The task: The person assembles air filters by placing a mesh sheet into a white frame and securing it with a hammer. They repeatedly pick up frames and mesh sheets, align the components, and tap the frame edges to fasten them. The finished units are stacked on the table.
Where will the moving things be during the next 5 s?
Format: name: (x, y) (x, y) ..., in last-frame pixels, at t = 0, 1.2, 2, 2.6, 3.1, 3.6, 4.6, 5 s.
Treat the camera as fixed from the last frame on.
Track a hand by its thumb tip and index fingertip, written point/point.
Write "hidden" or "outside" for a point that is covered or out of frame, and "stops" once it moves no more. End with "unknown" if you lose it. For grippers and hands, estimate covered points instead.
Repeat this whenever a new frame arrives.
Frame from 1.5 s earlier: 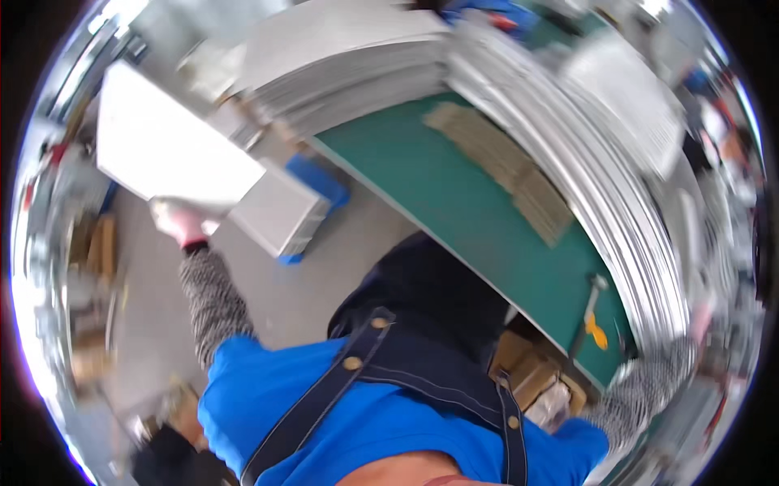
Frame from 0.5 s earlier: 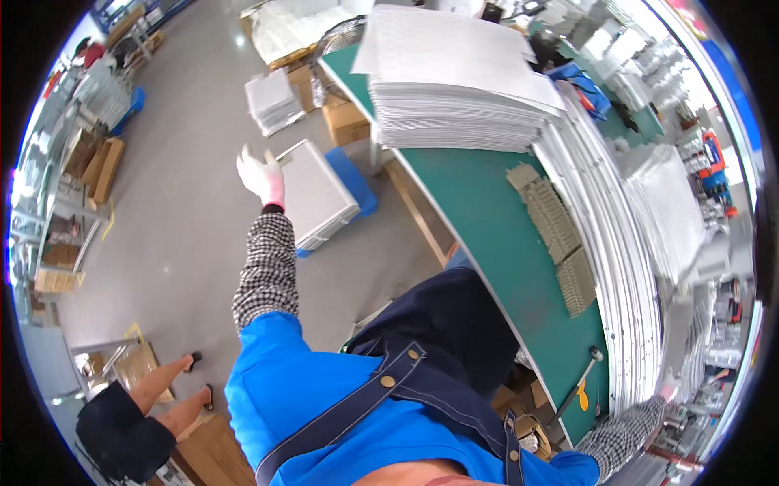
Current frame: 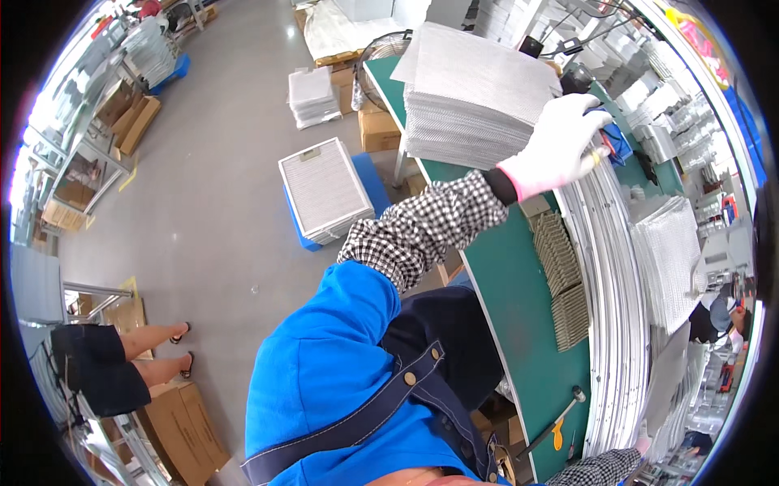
white-framed mesh filter: (325, 188) (320, 192) (439, 279) (439, 285) (448, 276) (303, 142) (422, 273) (422, 273)
black-handled mallet: (554, 423) (554, 423) (541, 380) (531, 316) (542, 268) (563, 414) (553, 425) (553, 425)
left hand: (600, 152)/(604, 119) (288, 220)/(288, 227) (391, 210)/(380, 206) (388, 213)/(382, 206) (391, 209)/(380, 209) (255, 176)/(254, 174) (313, 148)/(293, 136) (578, 143)/(582, 123)
right hand: (647, 416)/(651, 424) (564, 452)/(574, 443) (528, 399)/(543, 390) (519, 340)/(536, 324) (534, 295)/(544, 284) (553, 419)/(566, 418) (559, 435)/(577, 430) (610, 419)/(623, 415)

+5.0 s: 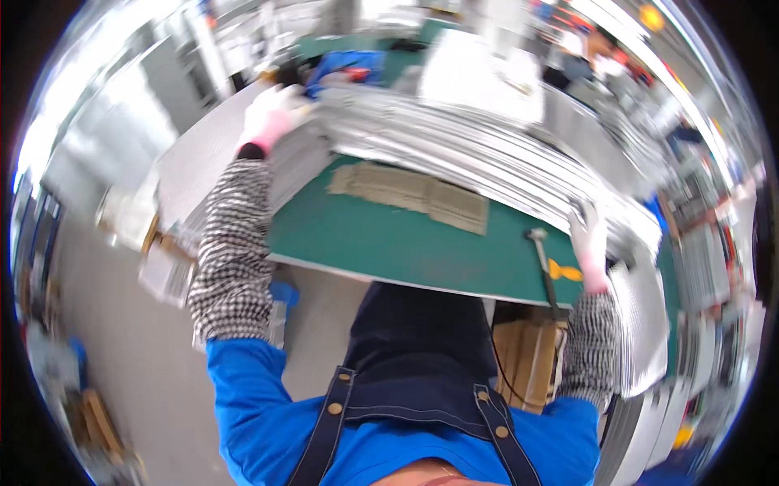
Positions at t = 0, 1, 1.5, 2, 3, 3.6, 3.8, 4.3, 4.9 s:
notched silver mesh sheet stack: hidden hidden (421, 190) (458, 261) (438, 265) (434, 272) stops
thin grey mesh sheet: hidden (599, 149) (613, 149) (599, 151) (450, 276) hidden hidden hidden hidden
coarse silver mesh sheet: (481, 79) (481, 79) (481, 79) (481, 79) (481, 79) (481, 79) (481, 79) (472, 73) (442, 273)
right hand: (571, 212)/(576, 198) (627, 181)/(634, 185) (619, 182)/(639, 181) (626, 179)/(635, 183) (496, 281)/(489, 270) (541, 127)/(547, 117) (510, 79)/(532, 72) (533, 68)/(533, 59) (491, 290)/(486, 277)

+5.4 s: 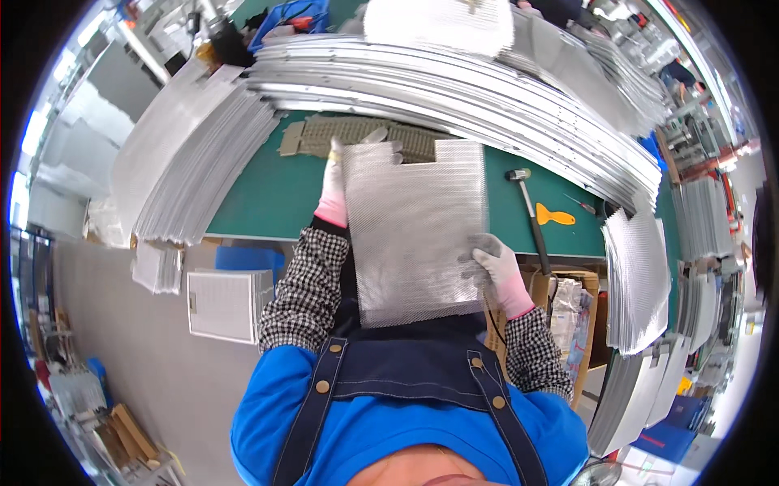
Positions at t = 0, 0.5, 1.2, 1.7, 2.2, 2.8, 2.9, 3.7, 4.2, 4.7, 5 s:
notched silver mesh sheet stack: (416, 233) (419, 222) (409, 231) (414, 236) (408, 227) (406, 226) (407, 228) (417, 232) (412, 235) (382, 210) (424, 269)
thin grey mesh sheet: (572, 67) (603, 86) (563, 141) (421, 249) hidden hidden hidden hidden hidden hidden hidden
coarse silver mesh sheet: (638, 277) (638, 277) (638, 277) (638, 277) (638, 277) (643, 269) (638, 263) (422, 241) hidden hidden hidden
left hand: (330, 135)/(383, 133) (330, 138)/(376, 136) (323, 138)/(373, 135) (326, 137)/(378, 130) (320, 137)/(365, 129) (322, 138)/(364, 135) (321, 138)/(365, 135) (318, 138)/(377, 132) (311, 139)/(371, 132) (244, 130)/(278, 110) (349, 239)/(410, 193)
right hand: (473, 251)/(469, 237) (620, 128)/(635, 124) (591, 200)/(595, 177) (482, 253)/(475, 231) (605, 258)/(626, 243) (616, 272)/(638, 249) (625, 270)/(642, 249) (493, 215)/(490, 197) (482, 209)/(491, 185) (442, 252)/(442, 230) (458, 305)/(456, 291)

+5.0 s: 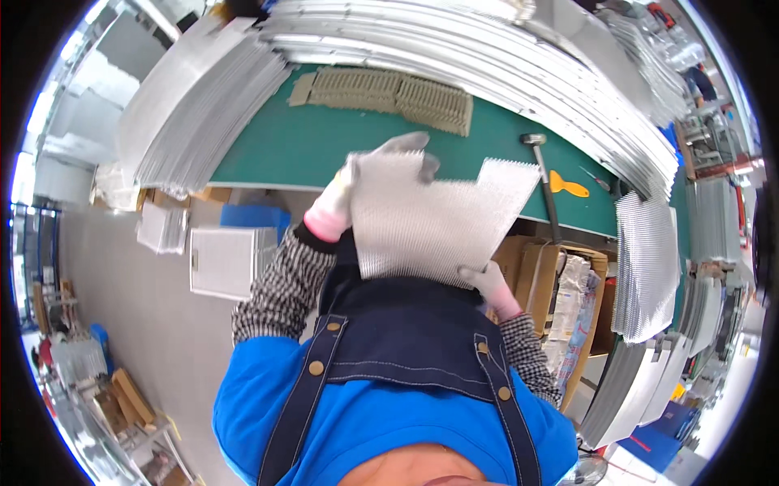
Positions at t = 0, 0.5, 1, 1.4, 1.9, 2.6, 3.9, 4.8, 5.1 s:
notched silver mesh sheet stack: (432, 225) (445, 230) (441, 213) (441, 217) (440, 217) (436, 209) (432, 199) (435, 215) (436, 217)
olive plastic latch: hidden (472, 114) (545, 117) (466, 123) (455, 137) (445, 130) (443, 135) (462, 159) (470, 171)
aluminium frame strip: hidden hidden hidden hidden hidden hidden (463, 51) (390, 135) (413, 149)
left hand: (353, 172)/(423, 140) (344, 219)/(428, 177) (383, 144)/(427, 131) (376, 142)/(425, 132) (418, 146)/(416, 100) (423, 134)/(424, 114) (371, 119)/(370, 108) (389, 149)/(392, 139) (396, 162)/(394, 148)
right hand: (463, 270)/(463, 256) (460, 135)/(470, 89) (538, 128)/(539, 119) (489, 130)/(482, 123) (478, 138)/(473, 134) (470, 136)/(461, 110) (565, 102)/(568, 91) (419, 147)/(419, 130) (462, 162)/(454, 146)

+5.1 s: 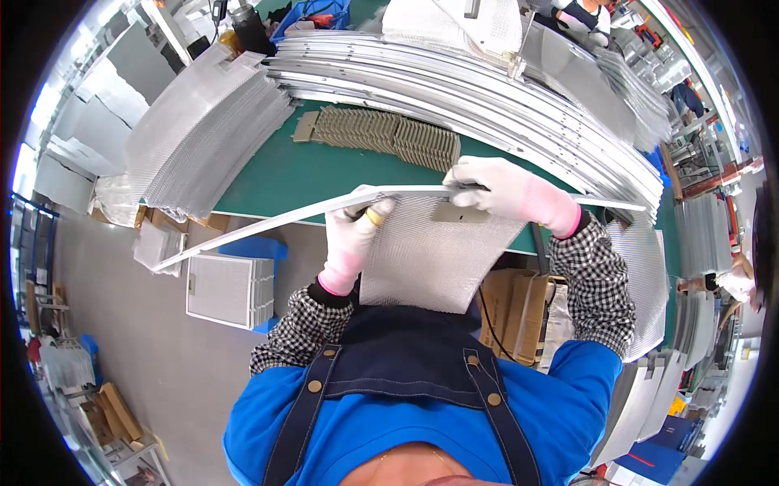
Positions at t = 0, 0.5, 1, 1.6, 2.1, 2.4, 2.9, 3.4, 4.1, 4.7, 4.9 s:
notched silver mesh sheet stack: (428, 253) (422, 251) (425, 256) (386, 233) (362, 236) (386, 213) (437, 176) (456, 180) (363, 124) (380, 272) (379, 268)
olive plastic latch: (460, 210) (433, 211) (439, 213) (337, 194) (310, 203) (346, 166) (471, 92) (498, 100) (404, 26) (291, 280) (292, 275)
aluminium frame strip: (408, 191) (427, 192) (438, 199) (354, 166) (322, 173) (358, 142) (475, 71) (502, 79) (409, 9) (273, 282) (279, 281)
left hand: (392, 202)/(391, 189) (367, 212)/(360, 181) (335, 231)/(338, 208) (303, 199)/(292, 202) (283, 208)/(275, 212) (281, 180)/(278, 170) (354, 163)/(356, 159) (360, 224)/(361, 214) (265, 185)/(268, 177) (365, 214)/(378, 196) (381, 216)/(383, 202)
right hand: (452, 202)/(445, 187) (510, 212)/(505, 197) (508, 223)/(511, 205) (428, 202)/(428, 185) (430, 273)/(432, 266) (452, 249)/(452, 247) (494, 231)/(488, 220) (509, 236)/(503, 226) (426, 176)/(424, 170) (429, 220)/(424, 210) (413, 215)/(409, 206)

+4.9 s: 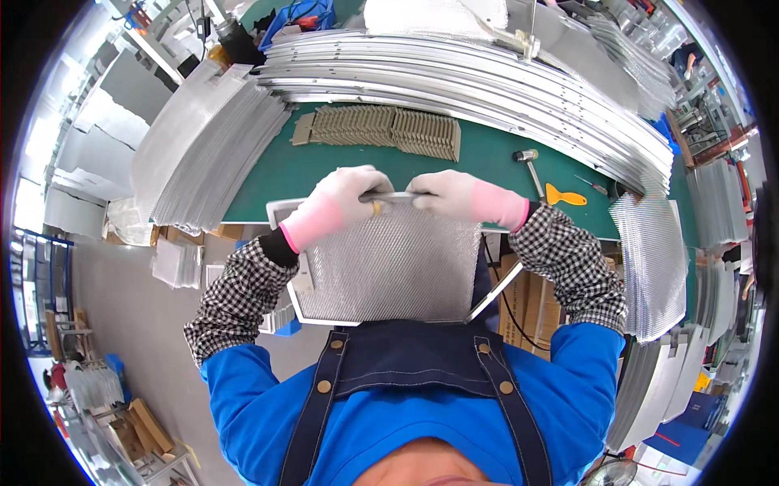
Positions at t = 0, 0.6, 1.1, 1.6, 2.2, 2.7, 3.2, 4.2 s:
notched silver mesh sheet stack: (387, 261) (395, 264) (395, 277) (434, 159) (443, 236) (427, 237) (467, 249) (463, 260)
olive plastic latch: (301, 275) (306, 277) (346, 254) (415, 215) (447, 303) (447, 302) (455, 308) hidden
aluminium frame strip: (288, 282) (294, 288) (303, 321) (414, 220) (447, 308) (452, 308) (454, 315) (500, 275)
left hand: (384, 208)/(385, 195) (417, 213)/(415, 204) (413, 226)/(410, 201) (297, 129)/(301, 121) (389, 156)/(369, 107) (422, 170)/(417, 154) (428, 182)/(427, 164) (434, 231)/(448, 209)
right hand: (416, 205)/(413, 196) (469, 204)/(473, 215) (490, 206)/(488, 196) (571, 179)/(580, 154) (496, 156)/(491, 152) (449, 163)/(447, 143) (478, 189)/(476, 167) (496, 230)/(463, 205)

